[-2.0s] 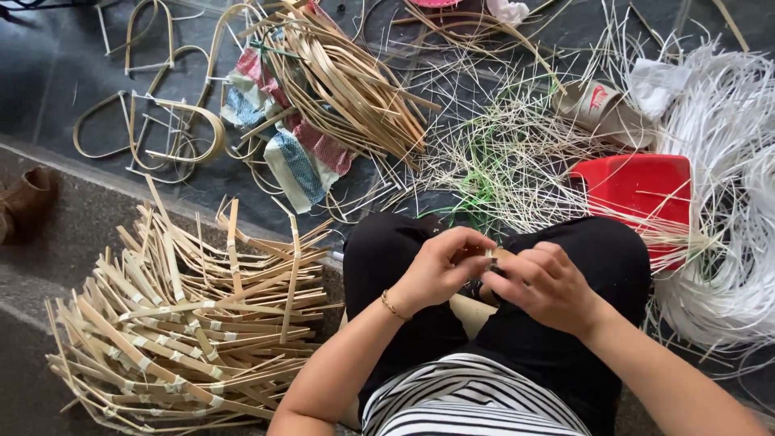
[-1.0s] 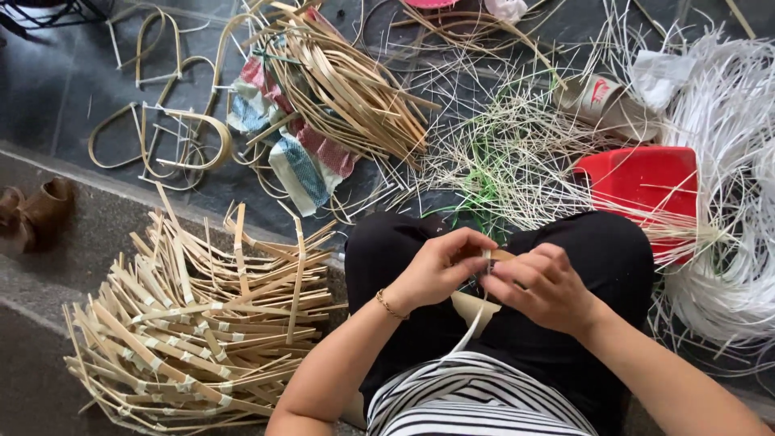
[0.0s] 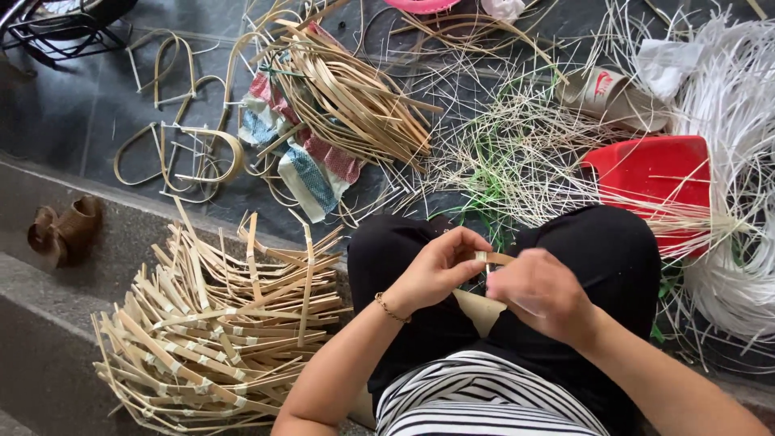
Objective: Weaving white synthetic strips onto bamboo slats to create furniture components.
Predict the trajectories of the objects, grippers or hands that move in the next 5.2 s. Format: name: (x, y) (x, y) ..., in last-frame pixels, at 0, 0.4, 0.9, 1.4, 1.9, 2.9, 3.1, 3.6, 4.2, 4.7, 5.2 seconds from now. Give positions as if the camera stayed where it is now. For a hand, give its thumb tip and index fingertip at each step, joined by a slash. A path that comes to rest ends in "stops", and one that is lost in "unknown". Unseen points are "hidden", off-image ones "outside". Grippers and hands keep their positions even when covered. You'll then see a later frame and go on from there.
long flat bamboo slat: (494, 258) (490, 249) (449, 208) (443, 249) (446, 257) (448, 252) (447, 255) (406, 228) (452, 285) (509, 247) (516, 239)
thin white synthetic strip: (488, 274) (486, 240) (477, 195) (471, 225) (465, 227) (464, 231) (471, 241) (417, 213) (471, 228) (530, 246) (528, 273)
left hand: (482, 262)/(487, 247) (477, 260)/(482, 240) (469, 186)/(478, 197) (442, 223)/(461, 233) (451, 223)/(466, 235) (450, 225)/(464, 235) (449, 223)/(464, 231) (403, 193)/(417, 196) (480, 213)/(489, 222) (525, 230)/(534, 237) (529, 217)/(544, 224)
right hand: (492, 286)/(494, 280) (489, 225)/(496, 238) (501, 194)/(500, 188) (495, 215)/(496, 212) (473, 224)/(478, 218) (482, 237)/(479, 232) (474, 247)/(471, 234) (521, 361)/(512, 356) (497, 306)/(508, 311) (519, 268)/(531, 274) (613, 412)/(640, 392)

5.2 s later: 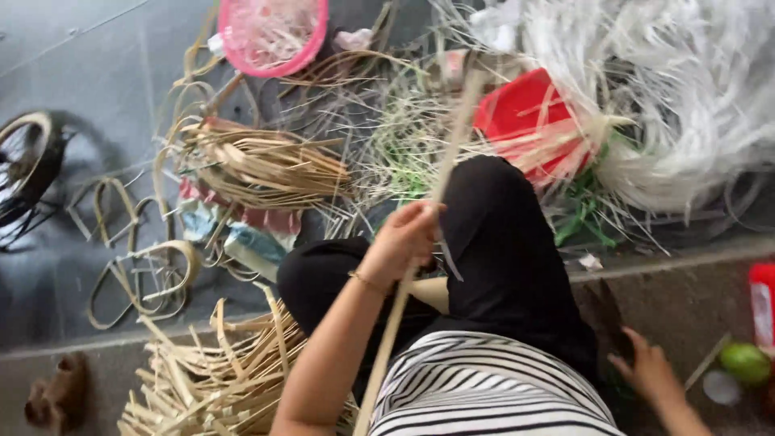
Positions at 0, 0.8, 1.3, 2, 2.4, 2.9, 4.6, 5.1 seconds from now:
long flat bamboo slat: (424, 230) (463, 251) (411, 238) (440, 217) (374, 216) (353, 221) (421, 206) (435, 236)
thin white synthetic strip: (447, 254) (499, 228) hidden hidden hidden hidden hidden hidden
green-handled scissors: (613, 327) (562, 301) (615, 295) (616, 373) (616, 373) (616, 373) hidden hidden
thin white synthetic strip: hidden hidden hidden hidden hidden (511, 159) hidden (459, 235)
left hand: (425, 207)/(441, 208) (461, 225)/(463, 227) (417, 243)/(407, 229) (450, 238)/(443, 232) (385, 228)/(388, 222) (371, 243)/(374, 240) (422, 220)/(419, 209) (413, 243)/(424, 232)
right hand: (611, 351)/(625, 322) (555, 325)/(576, 280) (601, 317)/(628, 292) (568, 198)/(568, 201) (531, 154)/(534, 151) (497, 172)/(495, 174) unknown

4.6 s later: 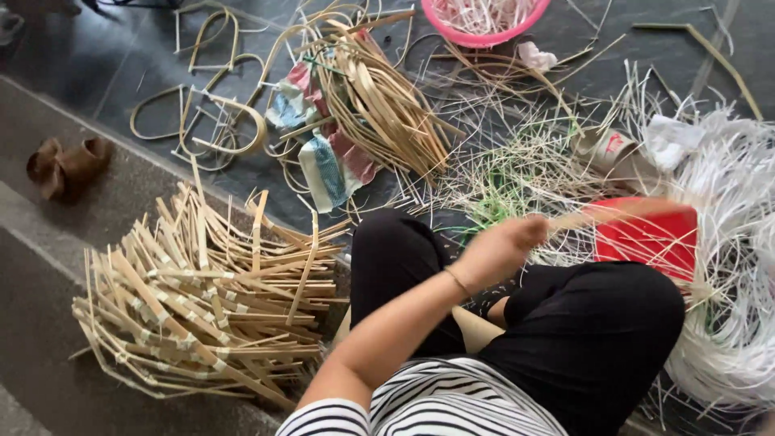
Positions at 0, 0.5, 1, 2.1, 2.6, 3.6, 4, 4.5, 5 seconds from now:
long flat bamboo slat: (551, 224) (533, 258) (527, 259) (532, 268) (537, 277) (536, 279) (540, 266) (530, 277) (536, 273)
thin white synthetic strip: hidden (547, 272) (536, 326) (525, 267) (529, 259) (517, 272) (527, 277) (523, 246) (555, 316)
left hand: (542, 237)/(544, 225) (521, 251)/(535, 248) (518, 264)/(524, 253) (519, 270)/(528, 262) (520, 281)/(523, 265) (518, 279)/(527, 261) (522, 271)/(531, 261) (520, 282)/(528, 264) (525, 274)/(529, 263)

